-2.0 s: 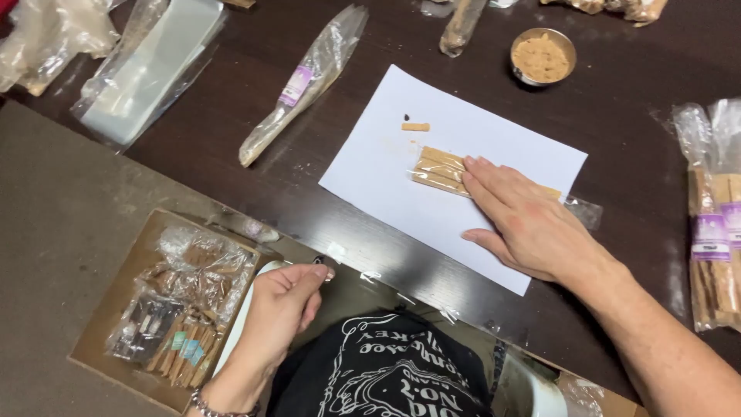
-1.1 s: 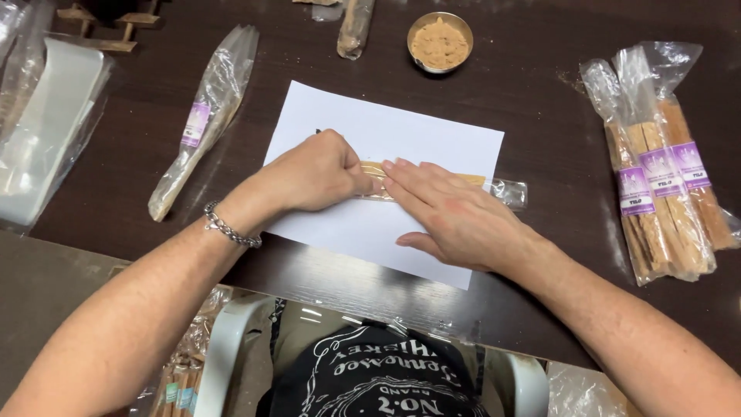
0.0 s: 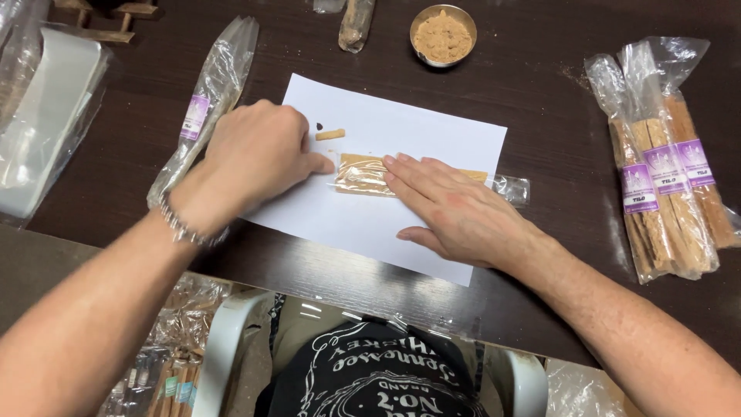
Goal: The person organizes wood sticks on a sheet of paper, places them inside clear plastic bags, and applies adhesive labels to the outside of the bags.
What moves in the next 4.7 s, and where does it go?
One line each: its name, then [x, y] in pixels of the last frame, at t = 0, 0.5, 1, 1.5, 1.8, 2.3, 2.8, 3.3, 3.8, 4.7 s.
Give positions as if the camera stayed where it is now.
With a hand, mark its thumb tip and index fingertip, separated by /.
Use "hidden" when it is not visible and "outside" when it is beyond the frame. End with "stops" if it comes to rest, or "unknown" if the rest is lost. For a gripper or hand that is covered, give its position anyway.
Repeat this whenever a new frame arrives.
clear packet of flat wood sticks: [410, 180] [410, 180] [410, 180] [410, 180] [410, 180] [408, 178] [408, 179] [403, 165] [394, 181] [394, 177]
white sheet of paper: [376, 177] [376, 177] [376, 177] [376, 177] [376, 177] [376, 177] [376, 177] [369, 166] [357, 175] [365, 169]
left hand: [322, 163]/[295, 157] [369, 229]/[384, 188] [361, 232]/[367, 188] [361, 206]/[359, 174] [402, 204]/[419, 212] [458, 197]/[471, 194] [458, 195]/[479, 188] [450, 231]/[457, 226] [418, 255]/[414, 266] [428, 264]/[428, 260]
right hand: [397, 239]/[385, 178] [395, 239]/[382, 172] [393, 243]/[383, 177] [514, 165]/[510, 114] [494, 230]/[484, 207] [500, 211]/[491, 198] [506, 200]/[506, 193] [476, 248]/[488, 250] [447, 292]/[449, 254] [431, 245]/[434, 244]

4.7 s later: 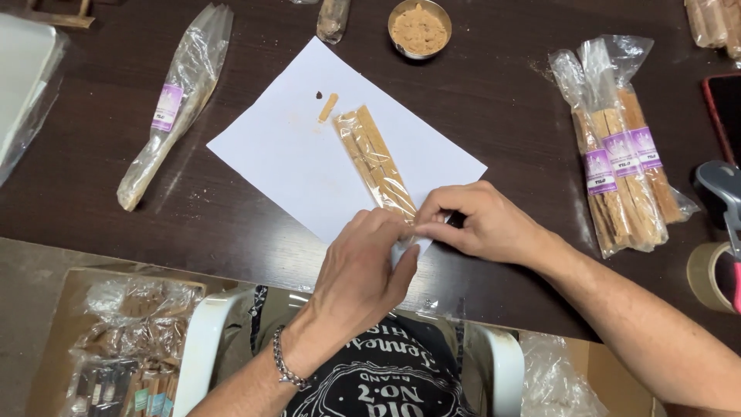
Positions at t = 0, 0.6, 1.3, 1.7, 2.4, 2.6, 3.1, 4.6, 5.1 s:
left hand: [413, 250]/[413, 247] [397, 222]/[386, 229] [393, 214]/[386, 226] [389, 209]/[392, 217] [366, 208]/[396, 202] [380, 279]/[403, 259] [87, 305]/[101, 317] [157, 284]/[172, 288] [414, 223]/[386, 221]
right hand: [415, 233]/[418, 231] [413, 222]/[414, 220] [427, 219]/[419, 210] [403, 320]/[400, 242] [396, 318]/[390, 234] [398, 319]/[398, 247] [407, 309]/[392, 238] [405, 310]/[395, 240] [401, 317]/[397, 242]

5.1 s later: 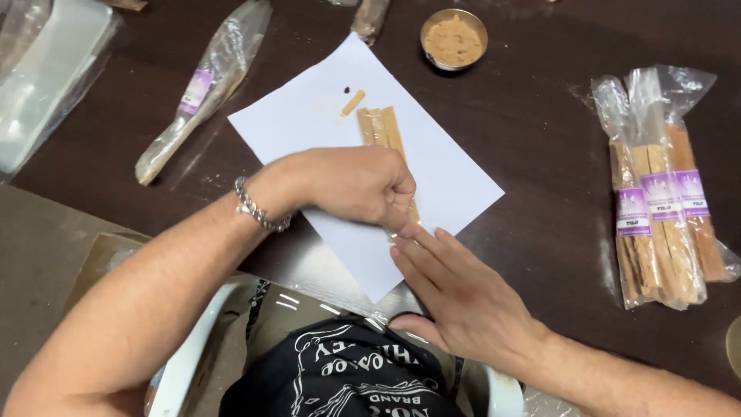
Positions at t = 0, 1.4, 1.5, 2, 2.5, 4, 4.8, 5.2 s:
clear packet of flat wood sticks: [387, 162] [387, 170] [387, 169] [387, 174] [390, 175] [412, 131] [414, 170] [191, 135]
left hand: [414, 234]/[384, 227] [384, 231]/[415, 220] [388, 229]/[413, 219] [357, 237]/[423, 224] [356, 261]/[428, 253] [371, 159]/[423, 105] [389, 190]/[399, 159] [161, 137]/[144, 91]
right hand: [386, 330]/[394, 251] [386, 321]/[394, 250] [386, 319]/[395, 250] [435, 270]/[435, 254] [472, 204]/[466, 197] [396, 242]/[389, 201] [372, 246]/[375, 228] [403, 284]/[412, 220]

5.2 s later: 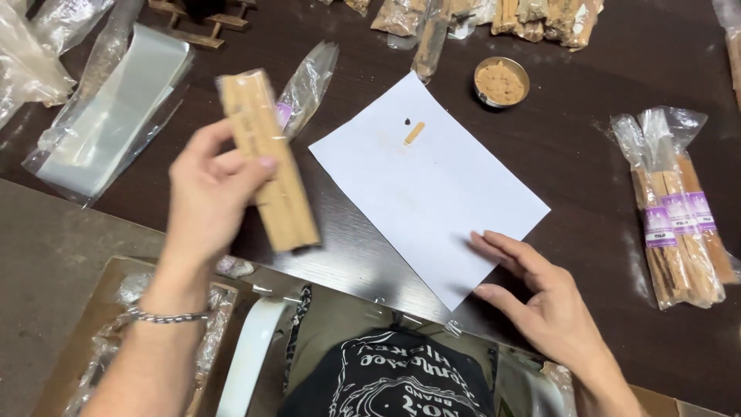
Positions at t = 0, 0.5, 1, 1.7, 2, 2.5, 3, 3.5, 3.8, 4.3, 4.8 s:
clear packet of flat wood sticks: [270, 160] [343, 179] [345, 172] [345, 172] [345, 172] [345, 172] [336, 152] [322, 159] stops
empty clear bag with purple label: [292, 110] [292, 110] [288, 120] [496, 144] [501, 154] [487, 154] [514, 133] [528, 118] [527, 124] [523, 133] [523, 148]
left hand: [273, 163]/[254, 122] [350, 166]/[313, 106] [288, 133]/[273, 97] [501, 164]/[501, 144] [514, 149]/[504, 139] [493, 127]/[491, 127] [397, 202]/[388, 185] [521, 156]/[512, 144] [517, 153]/[509, 152] [511, 165]/[517, 150] [497, 181]/[506, 158]
right hand: [480, 293]/[484, 236] [499, 286]/[514, 217] [549, 204]/[536, 235] [500, 156]/[505, 137] [502, 155]/[507, 142] [490, 173]/[504, 136] [521, 149]/[526, 133] [516, 155]/[540, 122] [524, 148]/[536, 131] [559, 135]/[590, 115] [591, 126]/[595, 93]

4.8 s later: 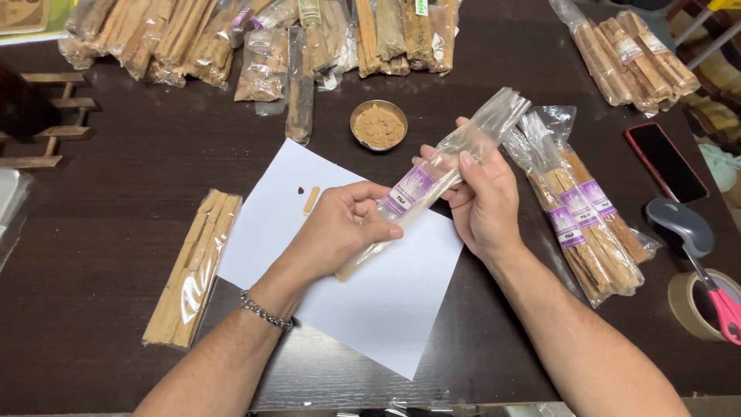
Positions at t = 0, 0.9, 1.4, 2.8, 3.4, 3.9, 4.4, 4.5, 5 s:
empty clear bag with purple label: [411, 191] [399, 170] [389, 182] [413, 187] [390, 202] [394, 200] [390, 200] [393, 207] [412, 199]
left hand: [394, 233]/[398, 204] [397, 216]/[400, 198] [396, 219]/[402, 212] [404, 235]/[406, 209] [389, 202]/[383, 200] [378, 184]/[371, 196] [370, 183]/[365, 201] [379, 190]/[370, 195] [289, 143]/[264, 135]
right hand: [464, 155]/[461, 120] [400, 210]/[391, 203] [399, 203]/[393, 203] [426, 179]/[434, 171] [395, 214]/[399, 187] [398, 215]/[402, 194] [402, 217]/[406, 190] [398, 225]/[402, 202] [432, 184]/[425, 188]

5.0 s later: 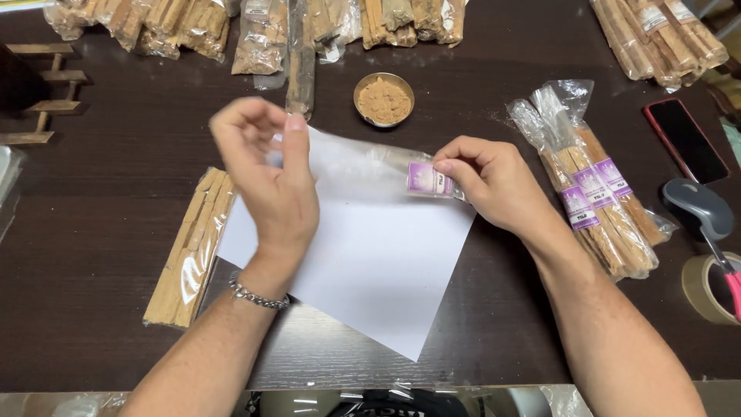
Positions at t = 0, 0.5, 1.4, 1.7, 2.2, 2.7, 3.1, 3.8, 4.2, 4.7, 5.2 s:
empty clear bag with purple label: [419, 177] [417, 237] [414, 211] [402, 172] [394, 180] [396, 183] stops
left hand: [290, 115]/[264, 106] [409, 251]/[414, 188] [405, 237]/[404, 243] [408, 193]/[406, 200] [409, 187]/[417, 195] [397, 203]/[406, 213] [400, 197]/[411, 211] [401, 199]/[412, 211] [402, 195]/[414, 211] [408, 194]/[420, 211] [401, 193]/[420, 198]
right hand: [441, 162]/[433, 165] [423, 213]/[422, 226] [463, 165]/[464, 130] [426, 179]/[429, 169] [402, 188]/[397, 183] [402, 187]/[399, 183] [406, 189]/[400, 184] [406, 185]/[402, 184] [409, 183]/[406, 183] [412, 181]/[405, 183] [416, 171]/[404, 169]

